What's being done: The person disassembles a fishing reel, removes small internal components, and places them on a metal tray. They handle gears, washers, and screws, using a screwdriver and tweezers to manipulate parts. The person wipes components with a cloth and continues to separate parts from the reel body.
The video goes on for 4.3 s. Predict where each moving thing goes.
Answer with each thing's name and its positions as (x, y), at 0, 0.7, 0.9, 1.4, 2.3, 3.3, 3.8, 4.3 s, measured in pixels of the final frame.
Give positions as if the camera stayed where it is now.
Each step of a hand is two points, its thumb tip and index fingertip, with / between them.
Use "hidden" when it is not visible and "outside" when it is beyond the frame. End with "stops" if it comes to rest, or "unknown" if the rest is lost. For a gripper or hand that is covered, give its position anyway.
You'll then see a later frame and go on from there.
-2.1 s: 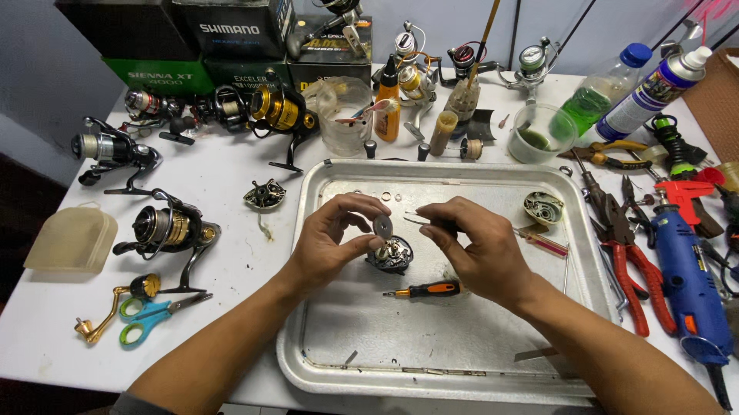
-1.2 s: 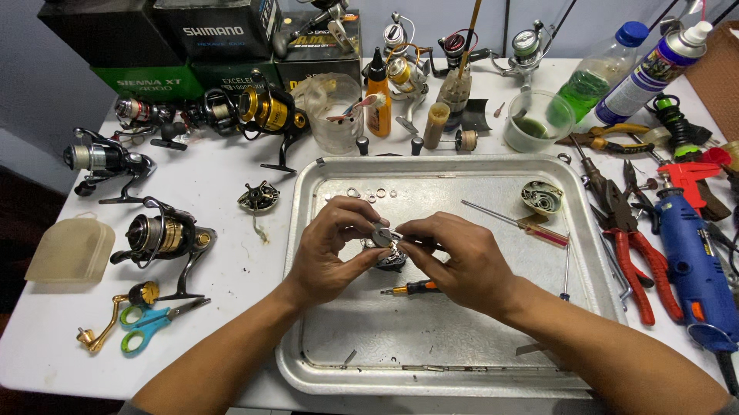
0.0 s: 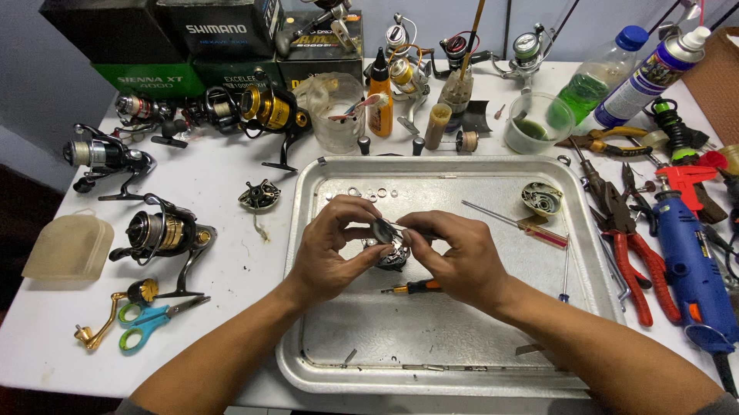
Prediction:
metal tweezers: (408, 231) hidden hidden hidden (435, 206) (423, 221) (409, 233) (408, 234)
flat silver washer: (386, 228) (420, 181) (438, 169) (430, 184) (417, 190) stops
brass main gear: (381, 232) (365, 213) (363, 212) (364, 212) (363, 214) (374, 221) (381, 231) (381, 231)
left hand: (388, 246)/(371, 218) (374, 227)/(353, 196) (371, 225)/(349, 195) (372, 227)/(350, 196) (372, 227)/(351, 197) (380, 239)/(365, 202) (386, 248)/(377, 212) (386, 248)/(377, 214)
right hand: (406, 231)/(398, 223) (437, 187)/(430, 185) (450, 175)/(447, 172) (445, 191)/(443, 187) (439, 200)/(438, 207) (415, 224)/(408, 211) (406, 234)/(398, 226) (408, 232)/(398, 225)

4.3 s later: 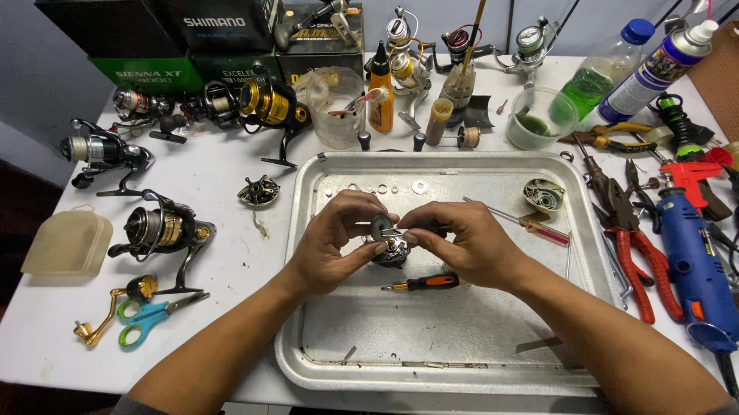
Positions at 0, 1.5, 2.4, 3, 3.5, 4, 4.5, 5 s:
metal tweezers: (409, 232) (420, 216) (436, 232) stops
brass main gear: (381, 228) (370, 213) (376, 213) (393, 240) stops
left hand: (387, 245)/(377, 211) (379, 225)/(367, 202) (380, 229)/(365, 194) (388, 255)/(379, 201) (392, 258)/(371, 191) (391, 255)/(371, 185) (396, 257)/(378, 190) (396, 260)/(380, 195)
right hand: (408, 230)/(398, 222) (415, 221)/(411, 208) (409, 234)/(402, 212) (398, 244)/(388, 226) (398, 248)/(389, 227) (403, 253)/(395, 232) stops

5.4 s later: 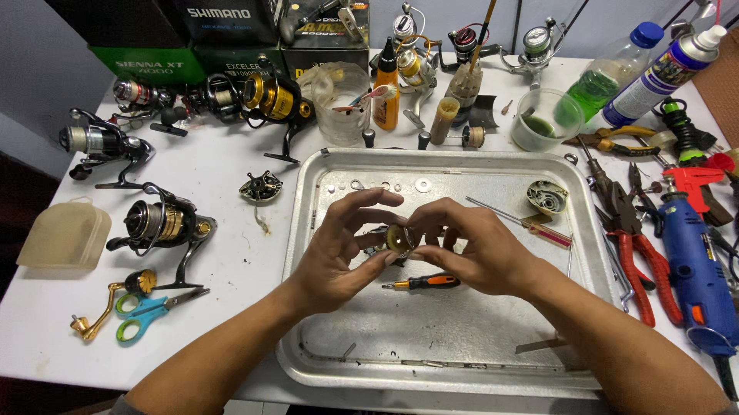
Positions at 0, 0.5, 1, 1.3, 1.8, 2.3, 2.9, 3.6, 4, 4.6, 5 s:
brass main gear: (397, 239) (390, 230) (357, 201) (364, 217) (366, 203) (368, 198) (447, 183) (450, 192) stops
toothed steel ratchet washer: hidden (446, 194) (440, 189) (436, 195) (437, 193) (444, 185) (482, 182) (488, 185) (488, 211) (520, 275) (514, 220)
crumpled white cloth: hidden (464, 262) (464, 262) (464, 262) (464, 262) (464, 262) (464, 262) (464, 262) (464, 262) (464, 262) (481, 303)
red-handled screwdriver: (533, 227) (533, 227) (533, 227) (533, 227) (533, 227) (533, 227) (533, 227) (533, 227) (490, 210) (554, 275) (554, 275)
left hand: (395, 255)/(381, 188) (388, 247)/(377, 191) (358, 211)/(358, 171) (360, 227)/(374, 194) (359, 207)/(351, 160) (361, 192)/(351, 179) (449, 193)/(460, 169) (451, 196)/(473, 173) (457, 200)/(476, 171) (466, 263)/(466, 253) (480, 296)/(493, 282)
right hand: (414, 250)/(407, 221) (453, 208)/(442, 186) (443, 203)/(441, 181) (438, 210)/(436, 184) (437, 209)/(437, 185) (443, 202)/(443, 177) (477, 194)/(481, 173) (483, 197)/(488, 176) (486, 223)/(487, 200) (523, 290)/(519, 272) (511, 238)/(517, 206)

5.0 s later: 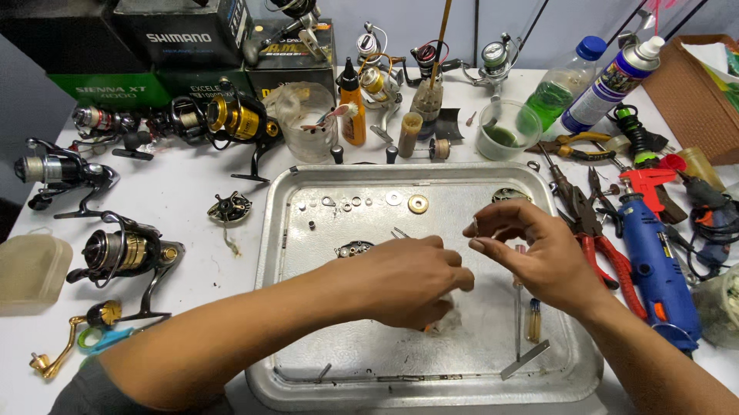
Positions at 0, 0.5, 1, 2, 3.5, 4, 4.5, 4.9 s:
toothed steel ratchet washer: (475, 227) (396, 253) (390, 255) (395, 259) (440, 199) (437, 201) (433, 202) (429, 204)
brown drag washer: hidden (385, 258) (376, 261) (381, 266) (314, 242) (315, 247) (330, 246) (316, 252)
left hand: (445, 305)/(458, 289) (395, 269)/(390, 237) (393, 275)/(394, 243) (391, 273)/(393, 244) (333, 249)/(342, 220) (339, 256)/(347, 226) (342, 255)/(352, 224) (338, 249)/(358, 222)
right hand: (472, 245)/(477, 214) (395, 265)/(396, 239) (394, 271)/(393, 249) (397, 273)/(395, 252) (440, 209)/(443, 191) (438, 212)/(439, 197) (380, 233)/(374, 205) (352, 253)/(337, 230)

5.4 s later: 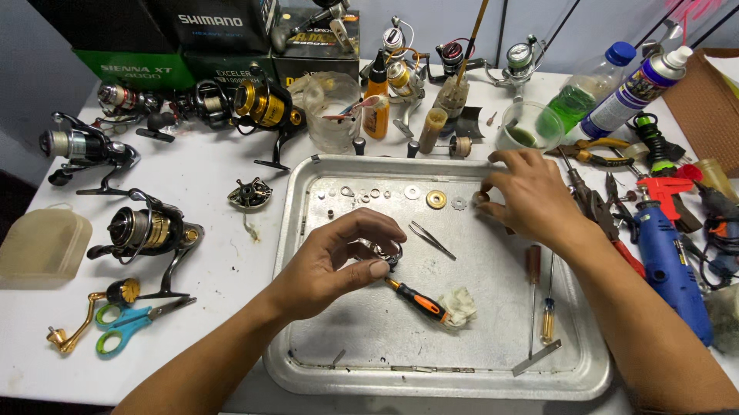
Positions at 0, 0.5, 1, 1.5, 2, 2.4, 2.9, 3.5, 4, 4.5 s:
crumpled white cloth: (457, 305) (460, 310) (446, 319) (357, 226) (358, 225) (365, 221) (373, 231) (352, 252) (392, 187) (360, 216)
left hand: (387, 268)/(401, 234) (392, 273)/(401, 249) (450, 350)/(449, 294) (343, 220)/(343, 213) (360, 225)/(361, 213) (365, 226)/(345, 224) (357, 223)/(358, 213) (291, 310)/(346, 173) (251, 298)/(317, 161) (222, 272)/(293, 138)
right hand: (486, 208)/(489, 192) (461, 327)/(456, 301) (464, 325)/(455, 307) (370, 227)/(357, 211) (379, 231)/(372, 207) (384, 224)/(379, 219) (385, 216)/(372, 212) (357, 262)/(353, 249) (412, 186)/(411, 171) (381, 229)/(364, 215)

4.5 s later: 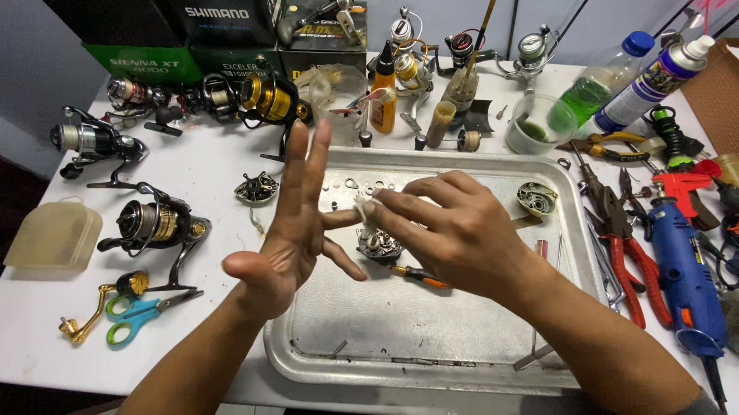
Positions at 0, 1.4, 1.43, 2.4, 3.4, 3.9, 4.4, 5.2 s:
metal tweezers: (437, 234) (437, 234) (437, 234) (437, 234) (437, 234) (437, 234) (427, 210) (438, 192)
crumpled white cloth: (365, 210) (341, 287) (340, 292) (357, 234) (507, 221) (528, 299) stops
left hand: (225, 264)/(297, 130) (287, 387)/(323, 203) (313, 373)/(330, 211) (369, 235)/(361, 229) (381, 267)/(378, 187) (381, 270)/(383, 222) (385, 263)/(384, 225) (377, 220)/(365, 228)
right hand: (386, 223)/(370, 209) (343, 287)/(351, 295) (344, 291)/(345, 296) (378, 237)/(372, 217) (493, 228)/(477, 224) (455, 237)/(457, 226) (436, 225)/(440, 212) (457, 192)/(441, 181)

